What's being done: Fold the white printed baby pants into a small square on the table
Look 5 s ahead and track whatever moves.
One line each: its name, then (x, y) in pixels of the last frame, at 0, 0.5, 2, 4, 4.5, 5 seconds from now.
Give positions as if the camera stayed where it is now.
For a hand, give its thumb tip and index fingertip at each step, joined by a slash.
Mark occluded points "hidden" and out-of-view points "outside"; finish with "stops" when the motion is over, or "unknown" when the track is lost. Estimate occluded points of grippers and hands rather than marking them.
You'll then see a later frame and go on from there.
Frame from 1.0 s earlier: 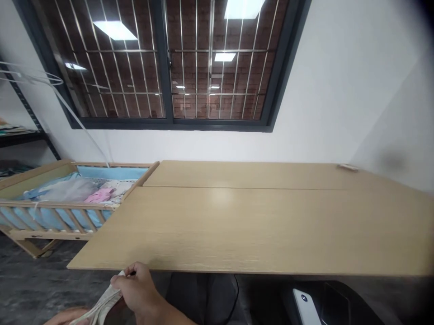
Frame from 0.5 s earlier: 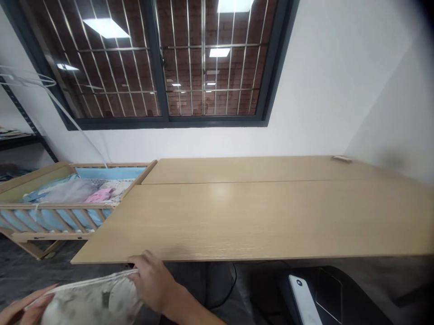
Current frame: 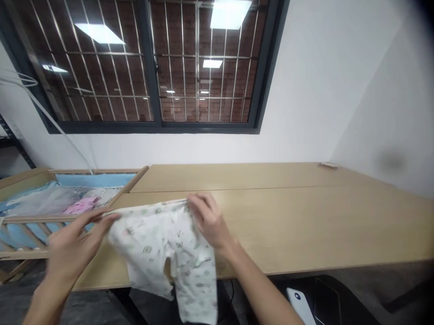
white printed baby pants: (170, 248) (193, 240) (193, 230) (172, 219) (175, 233) (180, 228)
left hand: (110, 218)/(108, 210) (174, 198)/(172, 200) (240, 260)/(234, 257) unknown
right hand: (193, 206)/(184, 195) (209, 195)/(206, 196) (210, 191)/(209, 190) (149, 248)/(140, 232) (168, 210)/(165, 201) (179, 194)/(176, 187)

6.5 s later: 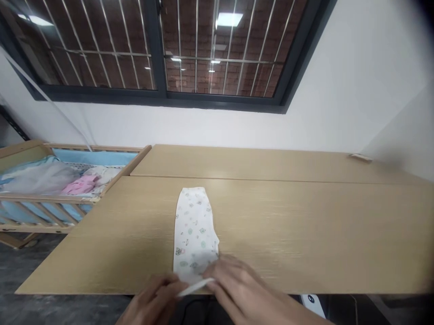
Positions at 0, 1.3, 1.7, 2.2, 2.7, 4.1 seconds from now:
white printed baby pants: (195, 239) (197, 205) (196, 209) (195, 211) (196, 214) (198, 214)
right hand: (212, 283)/(203, 283) (183, 230)/(174, 221) (185, 210)/(179, 199) (190, 191)/(189, 183) (191, 198)/(185, 192) (210, 204)/(207, 205)

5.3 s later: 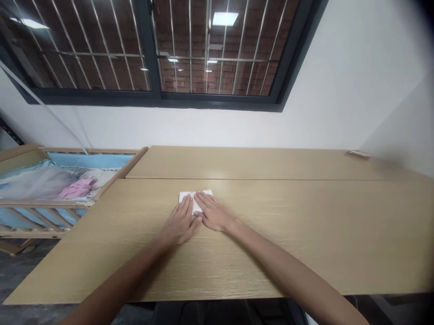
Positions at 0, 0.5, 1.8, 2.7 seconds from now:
white printed baby pants: (195, 201) (196, 202) (206, 222) (205, 223)
left hand: (199, 217)/(193, 197) (196, 217)/(189, 198) (215, 245)/(210, 225) (209, 264)/(204, 237)
right hand: (196, 212)/(193, 196) (206, 212)/(205, 195) (203, 205)/(199, 203) (210, 206)/(204, 202)

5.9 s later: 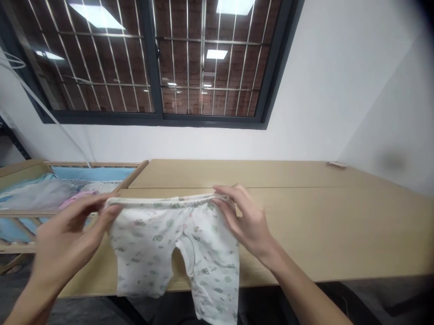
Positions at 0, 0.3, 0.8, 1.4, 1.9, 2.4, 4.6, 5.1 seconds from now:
white printed baby pants: (180, 244) (198, 238) (197, 233) (197, 230) (198, 227) (200, 223) (180, 229) (181, 225)
left hand: (126, 198)/(121, 192) (169, 193)/(168, 194) (179, 189)/(178, 191) (187, 185)/(185, 184) (251, 270)/(238, 270) (243, 251)/(239, 260) (185, 286)/(185, 262) (165, 273)/(170, 255)
right hand: (219, 202)/(212, 190) (222, 189)/(217, 190) (216, 190)/(214, 190) (215, 188)/(213, 186) (214, 189)/(213, 188) (215, 188)/(214, 185) (179, 191)/(175, 185) (184, 229)/(179, 230)

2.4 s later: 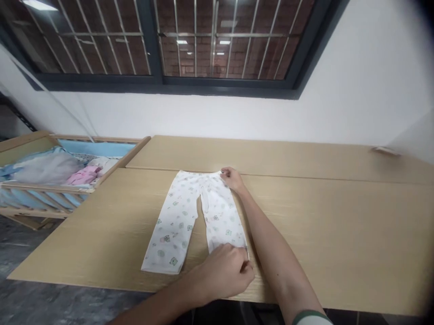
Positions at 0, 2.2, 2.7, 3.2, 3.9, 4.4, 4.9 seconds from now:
white printed baby pants: (198, 217) (175, 221) (171, 223) (178, 255) (190, 206) (185, 201) (190, 206)
left hand: (246, 264)/(240, 276) (172, 289)/(175, 263) (146, 280)/(154, 259) outside/(160, 315) (180, 181)/(180, 187) (192, 233)/(189, 218) (193, 248)/(188, 226)
right hand: (221, 175)/(220, 171) (177, 176)/(175, 168) (174, 230)/(169, 227) (199, 318)/(181, 314) (202, 184)/(202, 184) (176, 214)/(170, 198) (176, 208)/(171, 195)

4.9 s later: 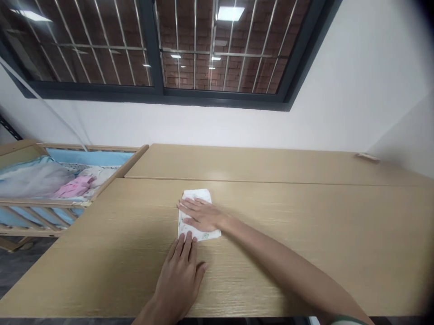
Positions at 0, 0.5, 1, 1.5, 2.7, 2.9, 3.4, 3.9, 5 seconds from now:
white printed baby pants: (198, 217) (198, 218) (198, 219) (194, 226) (198, 211) (196, 205) (198, 211) stops
left hand: (205, 262)/(198, 238) (203, 262)/(199, 238) (203, 262)/(199, 239) (189, 265)/(194, 262) (187, 198)/(188, 198) (199, 203)/(194, 189) (203, 214)/(195, 197) (192, 209)/(185, 196) (200, 225)/(197, 205)
right hand: (184, 219)/(178, 205) (190, 196)/(188, 186) (196, 200)/(193, 184) (205, 239)/(203, 237) (206, 198)/(206, 197) (200, 205)/(198, 193) (196, 217)/(194, 199) (204, 209)/(207, 195) (201, 223)/(201, 203)

